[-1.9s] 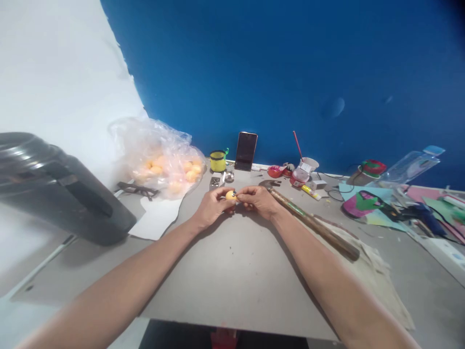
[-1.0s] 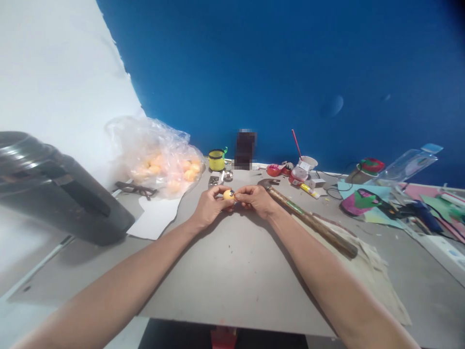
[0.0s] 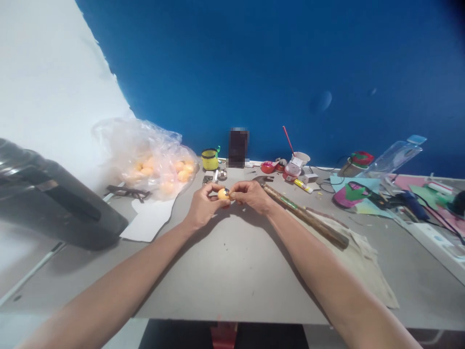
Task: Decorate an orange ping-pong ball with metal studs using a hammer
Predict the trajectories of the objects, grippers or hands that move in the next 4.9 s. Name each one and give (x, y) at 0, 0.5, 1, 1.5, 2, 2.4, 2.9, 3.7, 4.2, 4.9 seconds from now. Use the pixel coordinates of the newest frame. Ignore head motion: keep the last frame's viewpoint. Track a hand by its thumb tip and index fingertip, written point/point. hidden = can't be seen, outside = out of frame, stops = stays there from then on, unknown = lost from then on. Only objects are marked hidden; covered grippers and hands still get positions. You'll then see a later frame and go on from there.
orange ping-pong ball with studs: (223, 195) (225, 195) (226, 195) (226, 195) (225, 197) (224, 198) (226, 197) (220, 193) (220, 192) (214, 191)
wooden-handled claw hammer: (296, 209) (296, 209) (296, 209) (296, 209) (296, 209) (296, 209) (296, 209) (297, 209) (292, 208) (279, 206)
left hand: (232, 202)/(224, 191) (234, 201)/(226, 192) (235, 202)/(228, 191) (233, 202)/(229, 190) (232, 198)/(234, 194) (228, 200)/(235, 193) (231, 201)/(231, 190) (228, 197)/(225, 186) (226, 198)/(224, 186) (222, 197)/(218, 188)
right hand: (229, 196)/(230, 196) (230, 196)/(232, 195) (230, 198)/(234, 195) (232, 196)/(234, 194) (227, 200)/(232, 197) (228, 200)/(232, 198) (251, 183)/(250, 181) (259, 188)/(267, 184) (255, 188)/(259, 182) (245, 193)/(244, 190)

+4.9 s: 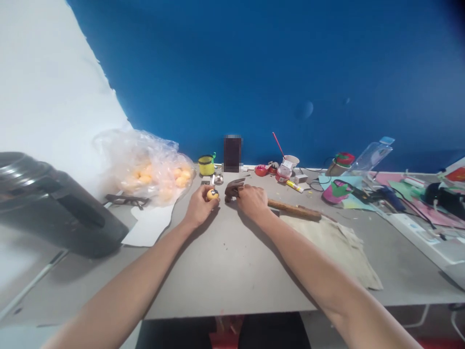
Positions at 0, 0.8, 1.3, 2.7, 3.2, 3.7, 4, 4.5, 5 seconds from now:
wooden-handled claw hammer: (273, 205) (273, 203) (267, 199) (266, 196) (266, 195) (285, 202) (287, 204) stops
left hand: (220, 200)/(215, 192) (223, 203)/(222, 193) (222, 206)/(223, 203) (223, 206)/(224, 202) (223, 206)/(223, 202) (213, 185)/(215, 191) (207, 181)/(214, 192) (210, 185)/(217, 192) (226, 199)/(225, 190)
right hand: (241, 195)/(240, 193) (242, 194)/(240, 191) (239, 191)/(241, 190) (237, 192)/(240, 192) (236, 189)/(240, 190) (251, 189)/(251, 181) (255, 188)/(259, 183) (255, 190)/(260, 186) (230, 201)/(224, 200)

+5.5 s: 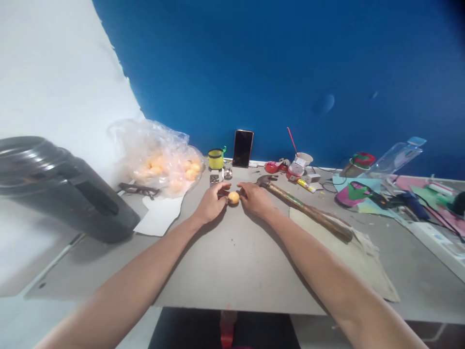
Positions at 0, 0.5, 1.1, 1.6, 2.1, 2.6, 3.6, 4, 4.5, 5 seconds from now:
orange ping-pong ball with studs: (233, 198) (239, 207) (231, 193) (230, 198) (233, 196) (234, 193) (232, 201) stops
left hand: (229, 196)/(231, 185) (248, 216)/(244, 190) (235, 204)/(235, 184) (234, 206)/(234, 189) (237, 197)/(236, 194) (234, 191)/(234, 199) (227, 187)/(225, 185) (235, 204)/(236, 194) (238, 204)/(238, 195) (238, 206)/(240, 197)
right hand: (243, 196)/(237, 187) (246, 192)/(239, 187) (243, 191)/(239, 193) (243, 191)/(238, 193) (244, 192)/(239, 195) (243, 199)/(232, 189) (244, 183)/(243, 185) (243, 186)/(243, 188) (247, 184)/(246, 186) (217, 179)/(226, 184)

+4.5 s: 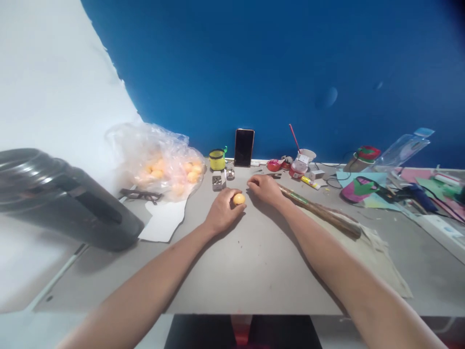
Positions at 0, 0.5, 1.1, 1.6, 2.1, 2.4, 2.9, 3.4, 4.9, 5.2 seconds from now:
left hand: (242, 204)/(242, 195) (242, 207)/(243, 197) (243, 207)/(242, 201) (245, 209)/(245, 203) (245, 211)/(245, 204) (244, 211)/(244, 204) (245, 210)/(243, 205) stops
right hand: (250, 184)/(248, 186) (219, 180)/(229, 184) (237, 162)/(236, 165) (219, 185)/(224, 185) (220, 186)/(222, 187) (222, 187)/(223, 188) (227, 190)/(225, 189) (225, 191)/(223, 186) (223, 190)/(225, 190) (227, 188)/(226, 188)

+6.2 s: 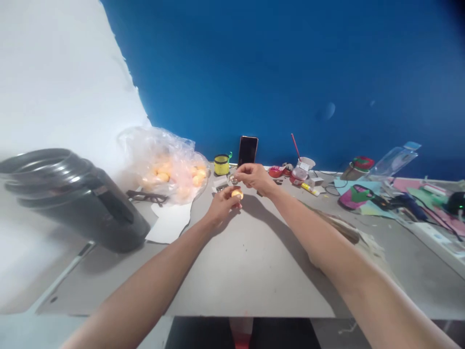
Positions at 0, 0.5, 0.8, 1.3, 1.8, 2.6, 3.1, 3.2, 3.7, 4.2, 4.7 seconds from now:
orange ping-pong ball with studs: (237, 195) (239, 198) (243, 200) (243, 200) (242, 201) (244, 206) (244, 207) (244, 207) (244, 203) stops
small metal stud: (232, 176) (250, 195) (252, 193) (253, 193) (253, 194) hidden hidden hidden hidden hidden hidden
left hand: (242, 196)/(242, 190) (249, 205)/(245, 192) (252, 205)/(244, 198) (251, 207)/(246, 197) (251, 207)/(247, 196) (251, 213)/(248, 202) (253, 214)/(249, 203) (252, 213)/(249, 202) (250, 209)/(247, 199) stops
right hand: (234, 178)/(238, 179) (253, 195)/(251, 195) (253, 192)/(253, 194) (256, 192)/(255, 194) (255, 195)/(255, 196) (253, 197)/(257, 203) (249, 200)/(252, 206) (248, 201)/(252, 205) (250, 199)/(254, 201) (251, 200)/(251, 201) (249, 203)/(250, 203)

